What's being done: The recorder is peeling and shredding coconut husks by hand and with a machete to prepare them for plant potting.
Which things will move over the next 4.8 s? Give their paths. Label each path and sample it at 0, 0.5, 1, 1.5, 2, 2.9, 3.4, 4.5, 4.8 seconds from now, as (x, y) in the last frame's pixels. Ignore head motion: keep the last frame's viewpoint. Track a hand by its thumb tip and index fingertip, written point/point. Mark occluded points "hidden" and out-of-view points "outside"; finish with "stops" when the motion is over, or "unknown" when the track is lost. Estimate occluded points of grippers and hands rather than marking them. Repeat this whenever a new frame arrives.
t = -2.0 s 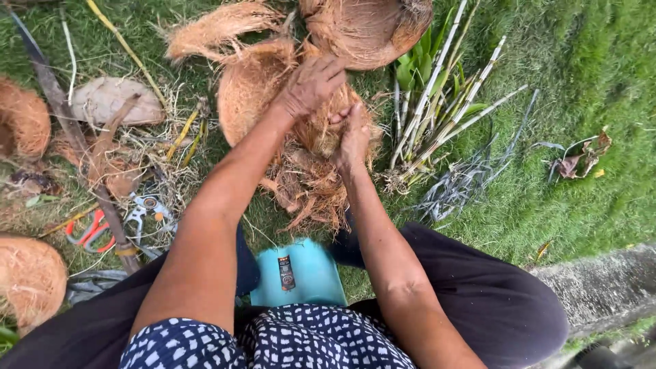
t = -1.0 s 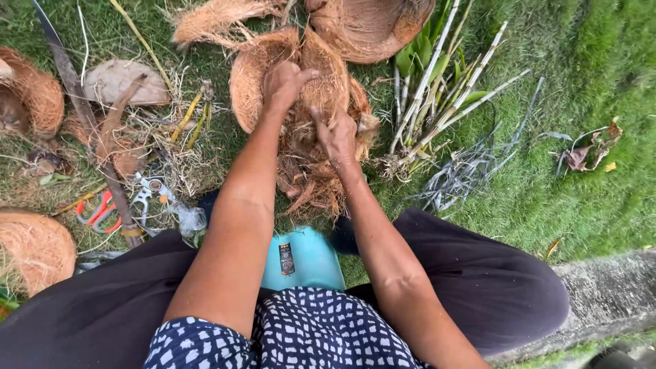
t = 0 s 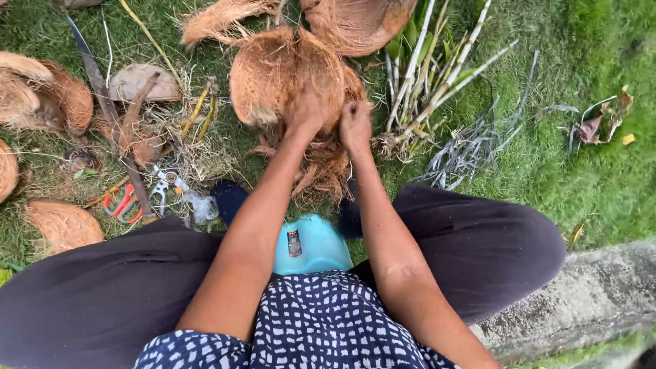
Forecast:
large split coconut husk: (295, 67) (300, 56) (304, 63) (299, 71) (299, 64) (279, 43) (286, 43) (285, 82) (276, 79)
left hand: (333, 99)/(308, 84) (313, 86)/(305, 86) (295, 89)/(294, 85) (322, 114)/(308, 108) (328, 91)/(310, 94) (286, 67)/(308, 60) (302, 67)/(318, 79) (303, 125)/(306, 133) (296, 115)/(300, 117)
right hand: (346, 112)/(347, 111) (322, 118)/(317, 114) (328, 137)/(329, 136) (336, 124)/(328, 125) (341, 94)/(344, 78) (302, 50)/(308, 1) (314, 17)/outside (335, 61)/(326, 50) (327, 66)/(324, 50)

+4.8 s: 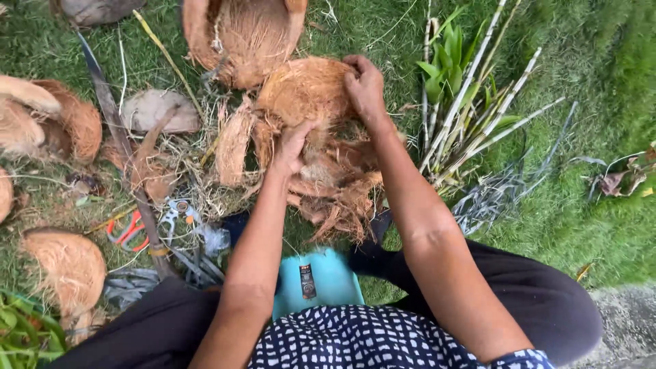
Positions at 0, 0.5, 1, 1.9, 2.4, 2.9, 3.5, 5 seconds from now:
large split coconut husk: (297, 84) (289, 84) (283, 100) (292, 97) (293, 124) (298, 125) (325, 108) (408, 85)
left hand: (315, 122)/(318, 123) (309, 116)/(297, 112) (318, 134)/(309, 140) (294, 128)/(282, 100) (233, 114)/(219, 105) (303, 180)/(269, 138) (331, 194)/(332, 166) (255, 100)/(272, 79)
right hand: (350, 74)/(348, 58) (334, 121)/(329, 81) (319, 119)/(315, 124) (318, 111)/(321, 92) (331, 146)/(350, 132) (342, 112)/(345, 104) (376, 68)/(379, 51) unknown

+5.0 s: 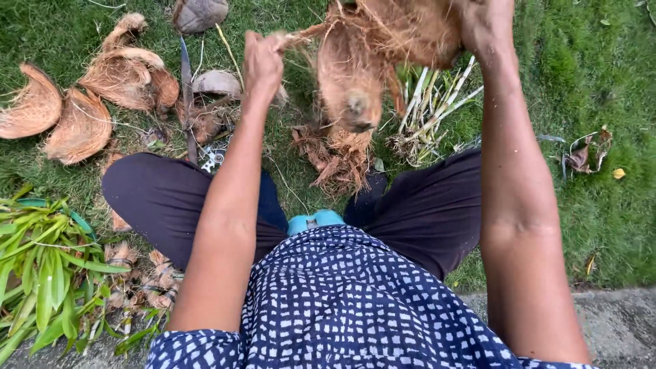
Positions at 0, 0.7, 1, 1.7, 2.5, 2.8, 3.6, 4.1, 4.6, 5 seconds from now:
large split coconut husk: (379, 46) (355, 73) (356, 82) (358, 79) (352, 79) (350, 80) (348, 92) (343, 91) (341, 94) (345, 89)
left hand: (271, 56)/(283, 43) (308, 88)/(308, 76) (312, 124)/(318, 113) (326, 132)/(321, 123) (329, 91)/(314, 87) (333, 101)/(314, 94) (283, 86)/(283, 78) (292, 109)/(277, 98) (307, 148)/(306, 144) (323, 130)/(328, 131)

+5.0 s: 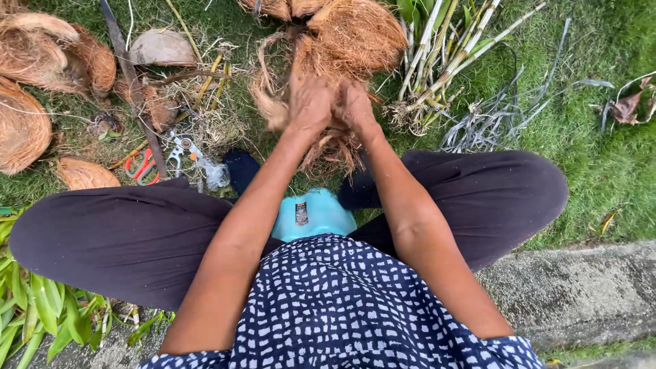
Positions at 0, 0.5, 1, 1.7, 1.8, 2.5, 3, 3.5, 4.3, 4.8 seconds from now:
large split coconut husk: (338, 46) (338, 49) (342, 51) (339, 54) (341, 52) (353, 40) (347, 6) outside (326, 22) outside
left hand: (316, 106)/(322, 104) (318, 104)/(324, 95) (319, 95)/(330, 97) (323, 95)/(323, 99) (327, 89)/(326, 90) (372, 85)/(371, 81) (388, 30)/(393, 8) outside (375, 2)/outside outside
right hand: (335, 103)/(345, 88) (356, 89)/(361, 82) (364, 82)/(368, 76) (358, 98)/(365, 66) (355, 102)/(364, 70) (379, 97)/(407, 67) (382, 30)/(414, 2) outside outside outside

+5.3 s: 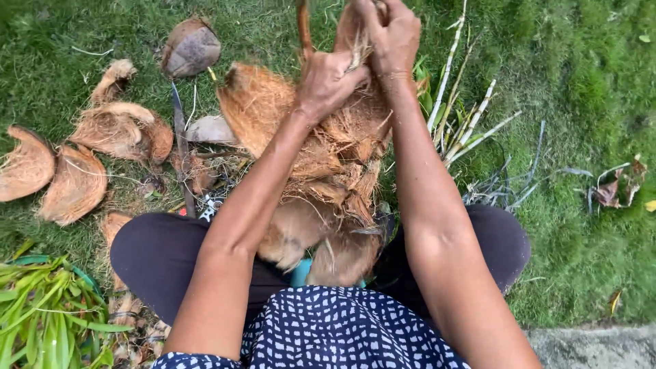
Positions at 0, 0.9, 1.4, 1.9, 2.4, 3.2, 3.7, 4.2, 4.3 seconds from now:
large split coconut husk: (318, 138) (325, 123) (317, 124) (315, 133) (305, 118) (303, 116) (318, 119) (326, 121) (327, 120)
left hand: (358, 68)/(346, 80) (321, 68)/(319, 82) (326, 100)/(319, 92) (335, 75)/(321, 57) (310, 42)/(290, 26) (340, 41)/(304, 45) (346, 35)/(308, 61) stops
right hand: outside/(373, 13) (357, 57)/(366, 47) (343, 81)/(337, 71) (337, 69)/(312, 69) (307, 63)/(311, 94) (308, 71)/(298, 85) (309, 95)/(309, 114) (305, 126)/(317, 131) (305, 128)/(318, 132)

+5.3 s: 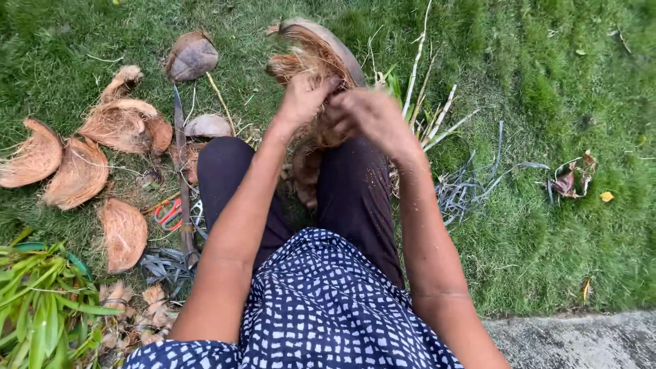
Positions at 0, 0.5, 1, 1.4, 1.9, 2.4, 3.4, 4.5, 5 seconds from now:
large split coconut husk: (320, 87) (331, 111) (316, 129) (318, 144) (324, 148) (328, 161) (303, 145) (316, 139) (325, 142)
machete: (182, 174) (182, 174) (182, 174) (182, 174) (182, 174) (182, 174) (189, 138) (215, 122) (182, 149)
left hand: (336, 77)/(329, 89) (356, 81)/(337, 98) (348, 98)/(335, 117) (323, 113)/(306, 110) (325, 115)/(340, 97) (346, 118)/(339, 97) (197, 144)/(199, 142) (253, 99)/(252, 95) (283, 138)/(273, 136)
right hand: (352, 92)/(344, 89) (369, 46)/(369, 48) (372, 55)/(363, 69) (352, 65)/(346, 80) (369, 72)/(358, 78) (366, 91)/(356, 98) (339, 114)/(338, 127) (357, 101)/(355, 107) (369, 107)/(372, 114)

